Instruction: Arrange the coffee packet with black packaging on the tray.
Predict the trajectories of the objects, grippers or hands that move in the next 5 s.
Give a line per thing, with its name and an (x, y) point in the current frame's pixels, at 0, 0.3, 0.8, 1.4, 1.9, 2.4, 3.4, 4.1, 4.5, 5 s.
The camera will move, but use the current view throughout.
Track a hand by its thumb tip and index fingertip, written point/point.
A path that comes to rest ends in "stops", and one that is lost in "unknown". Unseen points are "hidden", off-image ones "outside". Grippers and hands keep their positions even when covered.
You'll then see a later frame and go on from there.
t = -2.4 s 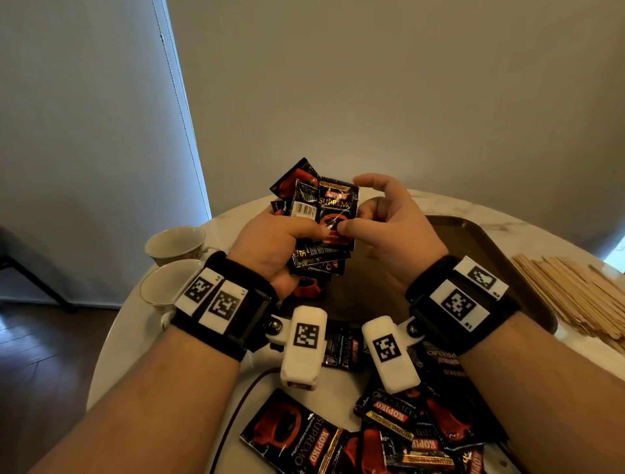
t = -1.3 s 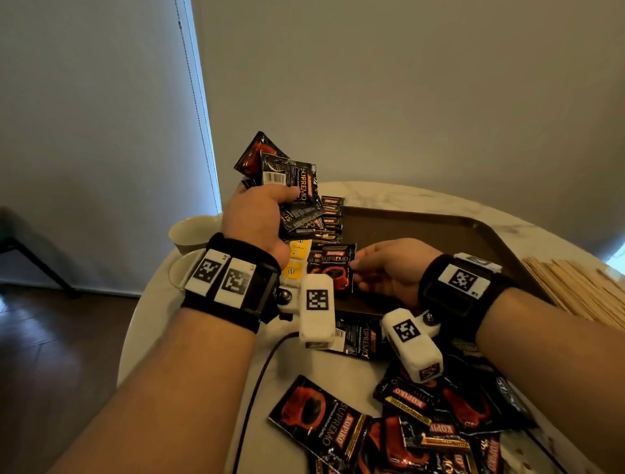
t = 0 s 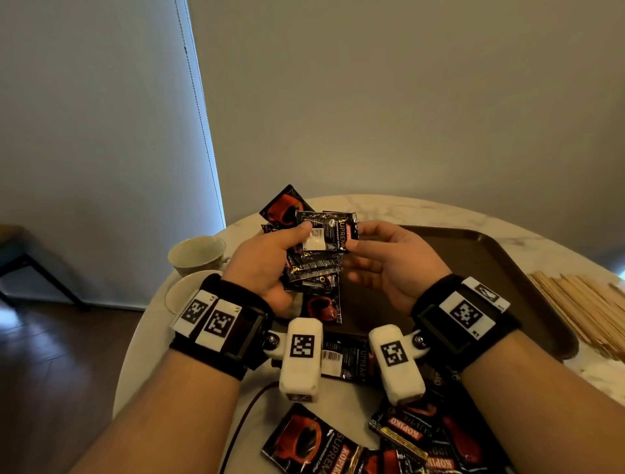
bunch of black coffee packets: (308, 256) (308, 254) (309, 256) (276, 222) (276, 222) (279, 225) (292, 233) (318, 242) (324, 228) (315, 226)
black Kopiko coffee packet: (327, 231) (356, 214) (340, 249) (350, 259) (320, 300) stops
black Kopiko coffee packet: (285, 207) (288, 213) (296, 214) (247, 190) (245, 188) (249, 191) (267, 197) (364, 197) (354, 227) (349, 222)
left hand: (314, 227)/(323, 233) (316, 247)/(321, 243) (327, 256)/(331, 245) (284, 222)/(274, 211) (281, 219)/(270, 205) (286, 221)/(272, 207) (301, 227)/(288, 209) (319, 239)/(321, 213) (329, 218)/(328, 196) (343, 225)/(324, 207)
right hand: (348, 244)/(346, 232) (372, 227)/(371, 206) (370, 242)/(349, 233) (367, 253)/(362, 243) (331, 273)/(337, 279) (350, 300)/(345, 300) (355, 230)/(348, 231) (368, 209)/(371, 192) (355, 221)/(357, 197) (366, 205)/(361, 211)

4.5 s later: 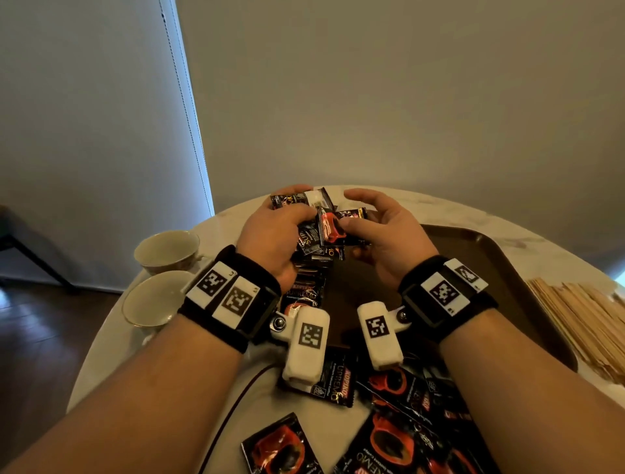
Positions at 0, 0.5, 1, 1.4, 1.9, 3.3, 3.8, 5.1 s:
bunch of black coffee packets: (308, 227) (298, 224) (298, 224) (295, 214) (290, 213) (299, 228) stops
black Kopiko coffee packet: (341, 227) (336, 221) (333, 213) (363, 205) (345, 220) hidden hidden (339, 211)
black Kopiko coffee packet: hidden hidden hidden (287, 200) (282, 200) (316, 221) (334, 216) (370, 205)
left hand: (313, 216)/(313, 191) (327, 225)/(309, 203) (328, 227)/(306, 200) (315, 219)/(289, 189) (306, 217)/(281, 189) (306, 226)/(296, 198) (334, 242)/(317, 202) (317, 232)/(295, 212)
right hand: (342, 221)/(345, 193) (355, 203)/(349, 208) (342, 216)/(346, 223) (367, 219)/(368, 215) (353, 227)/(358, 231) (336, 236)/(340, 225) (333, 247)/(335, 190) (379, 221)/(382, 215)

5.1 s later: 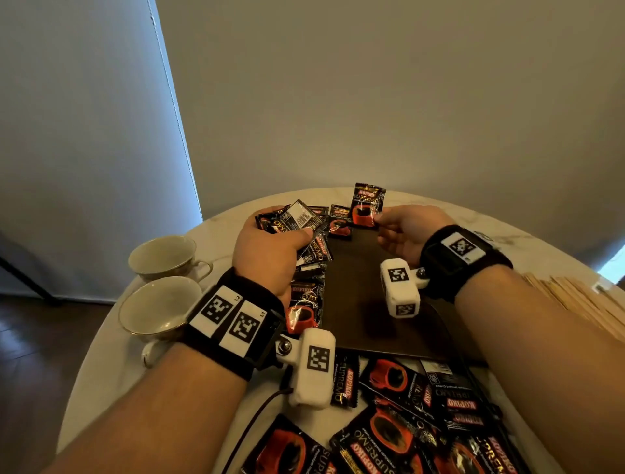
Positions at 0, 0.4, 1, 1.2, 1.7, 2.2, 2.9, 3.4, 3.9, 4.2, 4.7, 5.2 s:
bunch of black coffee packets: (297, 231) (295, 227) (296, 228) (297, 230) (308, 239) (326, 247) (307, 238) (325, 246) (317, 240) (309, 239) (291, 230) (289, 230)
black Kopiko coffee packet: (366, 206) (343, 230) (341, 232) (341, 232) (341, 232) (341, 232) (341, 232) (341, 232) (341, 232) (341, 232) (341, 232) hidden
black Kopiko coffee packet: (293, 219) (290, 215) (291, 214) (292, 215) (306, 222) (351, 224) (330, 222) (365, 244) (358, 235) (352, 236) (370, 204) (343, 238)
left hand: (316, 233)/(293, 214) (313, 229)/(289, 210) (315, 228)/(290, 207) (316, 230)/(291, 208) (330, 237)/(304, 216) (350, 272)/(344, 229) (339, 223)/(333, 213) (356, 269)/(349, 229) (345, 256)/(333, 222) (339, 251)/(323, 222) (306, 242)/(298, 221) (301, 235)/(292, 216)
right hand: (375, 222)/(378, 215) (358, 238)/(360, 237) (356, 227)/(356, 228) (357, 227)/(355, 225) (365, 216)/(360, 217) (363, 221)/(368, 215) (345, 238)/(333, 223) (353, 222)/(360, 221) (365, 212)/(359, 195) (369, 212)/(377, 200) (380, 223)/(380, 211) (359, 241)/(361, 236)

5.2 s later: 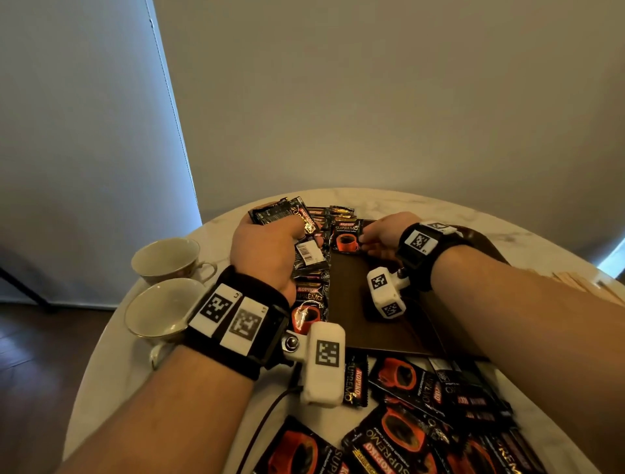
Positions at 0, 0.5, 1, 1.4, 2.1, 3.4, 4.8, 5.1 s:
bunch of black coffee packets: (293, 230) (300, 233) (322, 248) (313, 248) (308, 241) (306, 239) (295, 227) (312, 229)
black Kopiko coffee packet: (284, 214) (292, 219) (332, 230) (333, 226) (363, 208) (347, 225) (344, 247) (355, 254)
black Kopiko coffee packet: hidden hidden hidden hidden hidden hidden (313, 244) (330, 242)
left hand: (306, 235)/(296, 216) (322, 236)/(303, 219) (352, 248)/(339, 231) (329, 225)/(325, 229) (311, 246)/(304, 224) (344, 241)/(325, 224) (314, 243)/(303, 221) (340, 242)/(321, 220)
right hand: (362, 241)/(363, 236) (361, 232)/(360, 232) (363, 228)/(363, 223) (368, 246)/(350, 217) (379, 210)/(378, 204) (355, 245)/(353, 236) (356, 248)/(360, 249) (356, 211)/(359, 233)

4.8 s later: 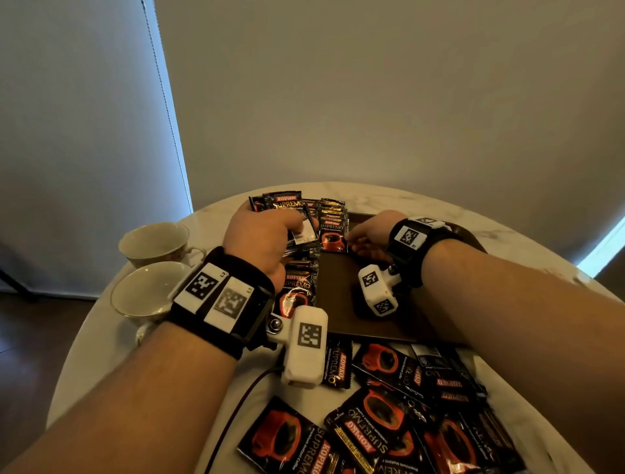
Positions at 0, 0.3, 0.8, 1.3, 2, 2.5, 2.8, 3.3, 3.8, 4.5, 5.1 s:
bunch of black coffee packets: (286, 215) (302, 217) (308, 223) (312, 216) (315, 225) (301, 219) (296, 220) (286, 214) (282, 212) (312, 240) (296, 219)
black Kopiko coffee packet: (303, 233) (320, 231) (368, 216) (340, 217) (356, 226) (344, 204) (341, 197) (339, 239) (334, 242) (336, 245) (337, 248)
black Kopiko coffee packet: hidden hidden hidden hidden (314, 211) (296, 201) (291, 199) (281, 199) (276, 196) (334, 211) (349, 206)
left hand: (304, 232)/(294, 210) (330, 231)/(312, 209) (310, 213)/(312, 205) (333, 232)/(329, 210) (349, 238)/(342, 228) (335, 220)/(325, 221) (318, 220)/(314, 219) (295, 215)/(291, 209) (292, 209)/(289, 205) (337, 213)/(334, 221) (298, 227)/(300, 213)
right hand: (346, 240)/(350, 241) (346, 201)/(349, 223) (359, 211)/(376, 216) (338, 221)/(331, 214) (362, 189)/(350, 204) (370, 187)/(361, 193) (355, 206)/(357, 199) (354, 241)/(355, 235) (345, 240)/(352, 245) (350, 225)/(352, 217) (349, 217)/(344, 209)

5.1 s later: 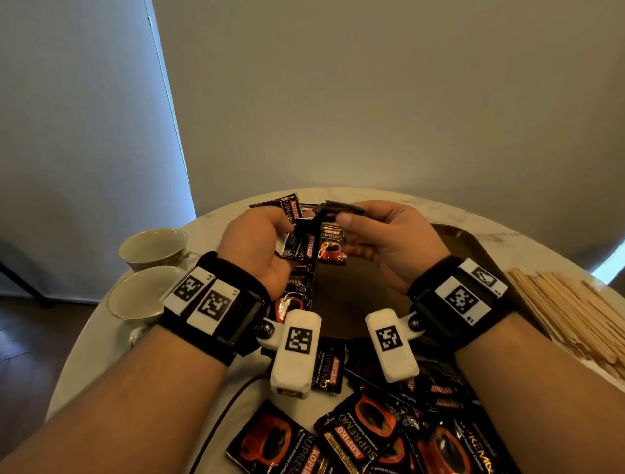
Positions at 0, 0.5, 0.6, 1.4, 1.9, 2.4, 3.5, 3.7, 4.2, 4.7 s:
bunch of black coffee packets: (291, 223) (303, 214) (306, 219) (285, 214) (276, 204) (275, 204) (298, 226) (301, 230) (304, 213) (301, 213)
black Kopiko coffee packet: (342, 209) (345, 235) (347, 235) (329, 211) (334, 250) (331, 258) (333, 267) stops
black Kopiko coffee packet: hidden hidden hidden hidden (282, 208) (281, 207) (323, 220) (326, 212) (343, 232) (346, 215)
left hand: (293, 231)/(295, 218) (333, 223)/(327, 213) (337, 252)/(329, 221) (318, 227)/(308, 225) (285, 207)/(274, 202) (284, 209)/(275, 202) (307, 220)/(314, 214) (299, 214)/(309, 212) (329, 212)/(328, 211) (335, 224)/(333, 213)
right hand: (341, 221)/(337, 213) (348, 218)/(350, 211) (348, 219)/(353, 211) (348, 230)/(350, 220) (353, 254)/(351, 249) (350, 257)/(349, 259) (352, 234)/(341, 212) (357, 209)/(351, 203) (357, 207)/(356, 214) (363, 206)/(356, 207)

